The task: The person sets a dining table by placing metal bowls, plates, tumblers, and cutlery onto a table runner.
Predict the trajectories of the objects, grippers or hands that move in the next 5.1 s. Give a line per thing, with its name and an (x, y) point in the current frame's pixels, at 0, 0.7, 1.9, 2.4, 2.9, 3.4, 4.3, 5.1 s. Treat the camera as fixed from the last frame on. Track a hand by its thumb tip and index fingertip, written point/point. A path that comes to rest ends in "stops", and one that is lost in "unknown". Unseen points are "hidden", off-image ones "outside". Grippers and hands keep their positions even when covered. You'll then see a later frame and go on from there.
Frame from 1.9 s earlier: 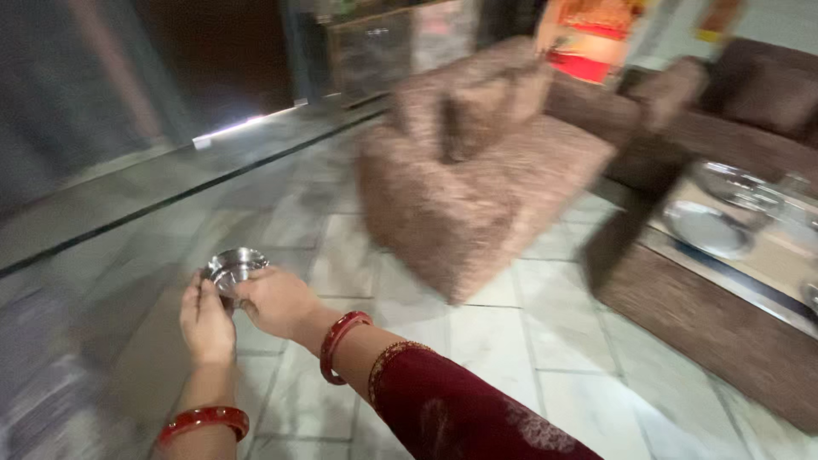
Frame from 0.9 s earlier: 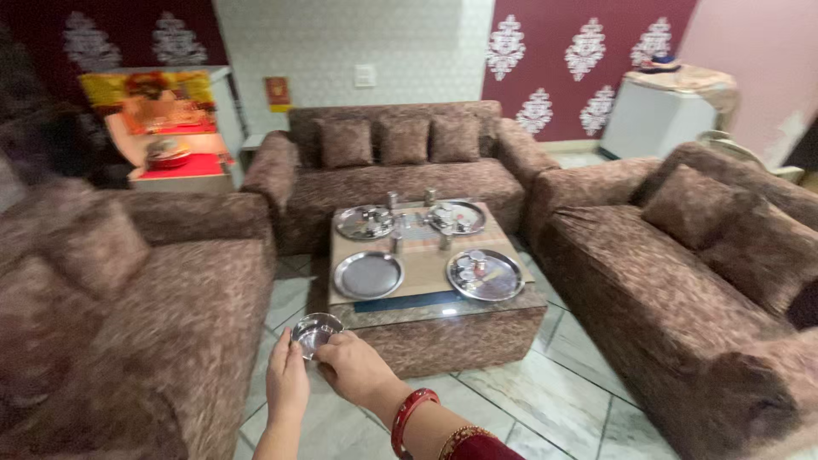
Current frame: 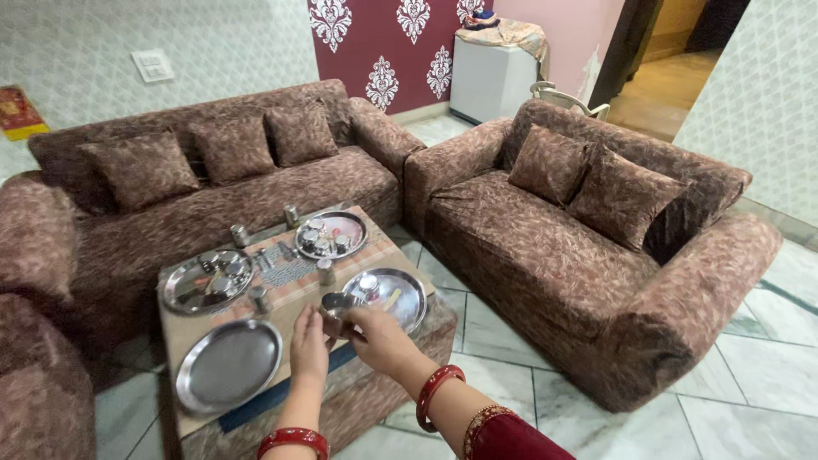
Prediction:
small steel bowl: (337, 310) (376, 231) (390, 288) hidden hidden hidden hidden hidden
left hand: (313, 315)/(314, 303) (366, 239)/(361, 232) (380, 293)/(376, 289) (390, 221)/(379, 215) (442, 203)/(442, 201) (529, 210)/(535, 209) unknown
right hand: (354, 336)/(344, 323) (380, 240)/(389, 222) (393, 292)/(397, 285) (402, 218)/(404, 211) (465, 208)/(468, 205) (561, 230)/(568, 226) unknown

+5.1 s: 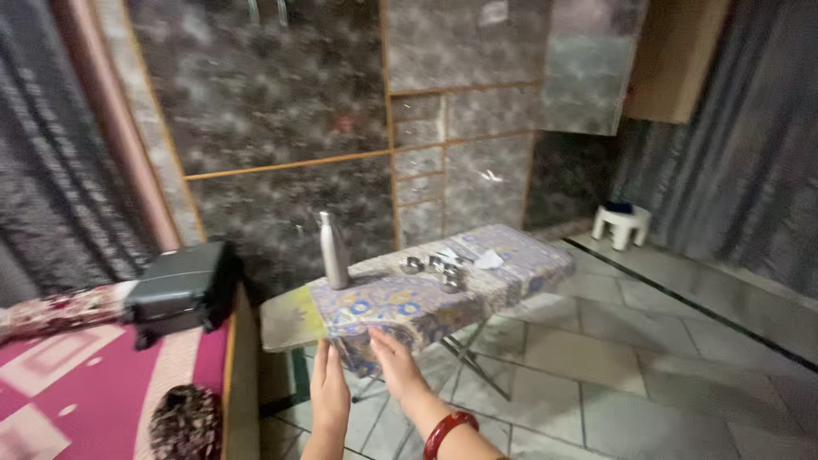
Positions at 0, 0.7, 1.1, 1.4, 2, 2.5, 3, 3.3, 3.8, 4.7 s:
steel spoon: hidden (451, 251) (451, 251) (451, 251) (447, 262) (441, 263) (433, 269) (433, 262) (432, 245) (348, 248)
steel fork: hidden (466, 251) (466, 251) (466, 251) (460, 247) (462, 264) (455, 265) (453, 267) (446, 237) (350, 249)
left hand: (333, 348)/(327, 335) (454, 272)/(447, 266) (471, 249)/(465, 247) (458, 247)/(454, 244) (443, 260)/(439, 262) (451, 265)/(440, 269) (442, 276)/(439, 281) (440, 269)/(441, 270) (438, 252)/(440, 254) (359, 261)/(358, 262)
right hand: (375, 339)/(369, 326) (476, 276)/(471, 268) (488, 262)/(484, 257) (482, 257)/(479, 253) (468, 254)/(465, 252) (469, 270)/(466, 268) (464, 273)/(464, 272) (458, 276)/(457, 277) (449, 244)/(448, 244) (350, 254)/(344, 262)

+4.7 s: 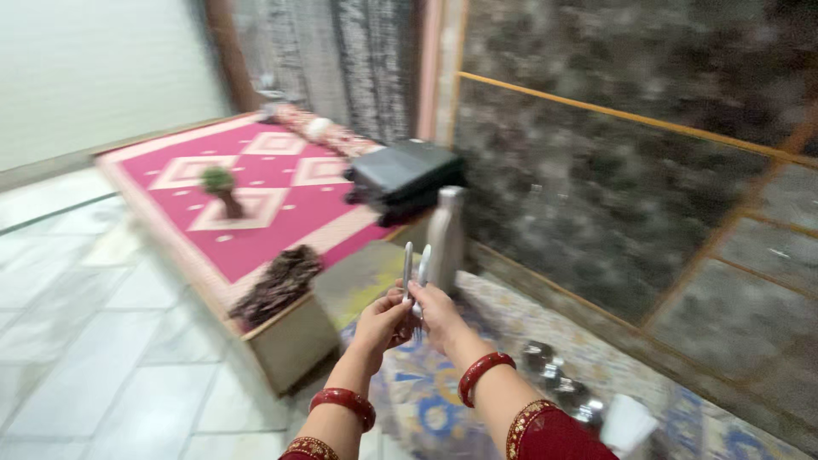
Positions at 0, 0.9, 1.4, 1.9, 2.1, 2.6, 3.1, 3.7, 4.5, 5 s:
steel spoon: (408, 273) outside outside outside hidden hidden hidden hidden hidden hidden
steel fork: (423, 276) outside outside outside hidden hidden hidden hidden hidden outside
left hand: (407, 302)/(412, 301) outside outside outside unknown
right hand: (414, 282)/(399, 284) outside outside outside unknown

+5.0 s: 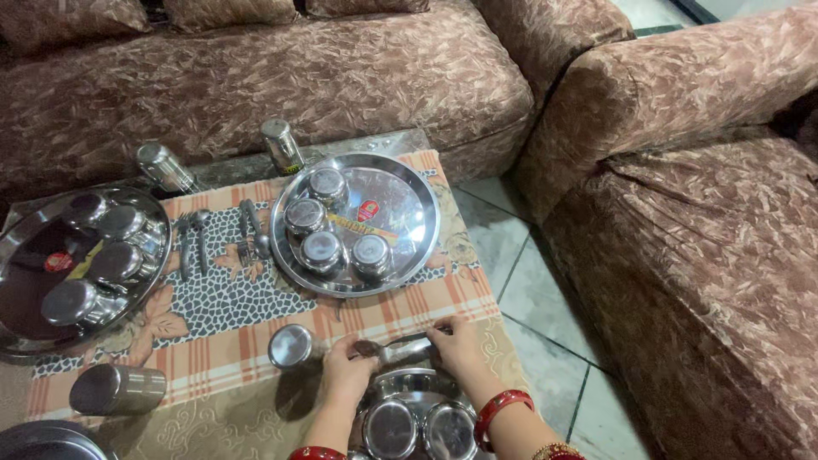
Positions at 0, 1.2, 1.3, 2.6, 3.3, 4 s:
left hand: (374, 359)/(354, 337) (371, 367)/(373, 362) (371, 370)/(375, 365) (195, 412)/(163, 354) unknown
right hand: (428, 331)/(433, 331) (428, 356)/(424, 350) (428, 359)/(424, 356) (252, 437)/(277, 332) unknown

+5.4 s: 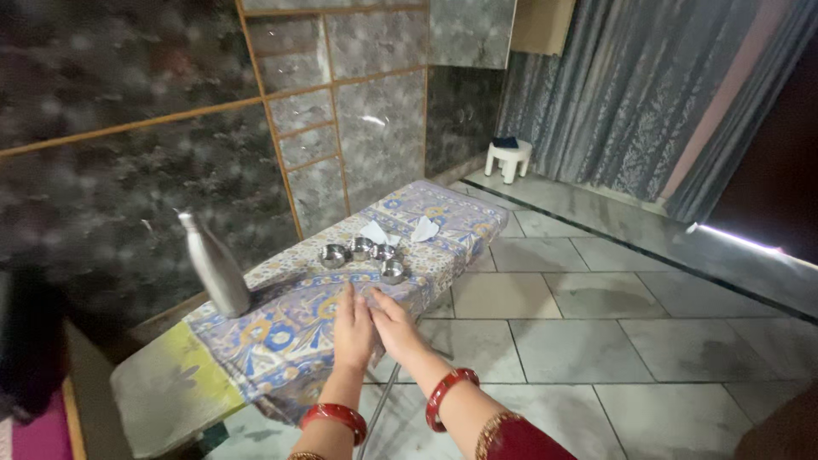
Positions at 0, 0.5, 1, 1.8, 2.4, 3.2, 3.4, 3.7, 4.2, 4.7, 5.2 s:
small steel bowl: (334, 256) (334, 256) (334, 256) (330, 244) (490, 222) outside outside outside hidden hidden hidden
left hand: (361, 299)/(349, 282) (356, 262)/(343, 257) (353, 248)/(337, 241) (340, 256)/(328, 259) (488, 241)/(477, 226) outside outside outside unknown
right hand: (374, 310)/(371, 291) (365, 269)/(366, 255) (360, 257)/(361, 246) (345, 263)/(346, 246) (485, 248)/(492, 240) outside outside outside unknown

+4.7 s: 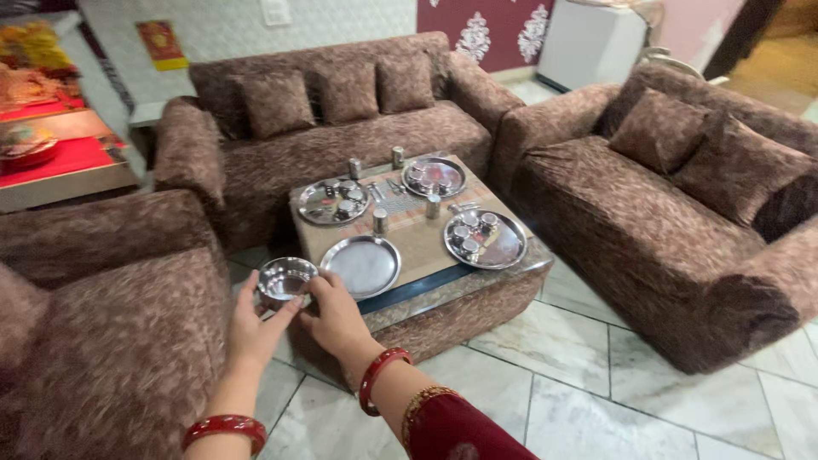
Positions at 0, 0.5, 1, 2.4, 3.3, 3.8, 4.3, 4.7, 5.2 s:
small steel bowl: (286, 281) (290, 199) (331, 163) (367, 252) hidden hidden hidden hidden hidden
left hand: (296, 301)/(257, 273) (295, 218)/(274, 192) (331, 177)/(320, 163) (360, 259)/(361, 254) (369, 213)/(367, 199) (407, 178)/(408, 161) (469, 204)/(485, 181) (547, 364)/(587, 333) outside
right hand: (302, 316)/(307, 288) (295, 227)/(304, 212) (323, 181)/(346, 172) (366, 261)/(378, 256) (371, 217)/(386, 205) (401, 189)/(421, 174) (448, 211)/(482, 198) (518, 381)/(581, 382) unknown

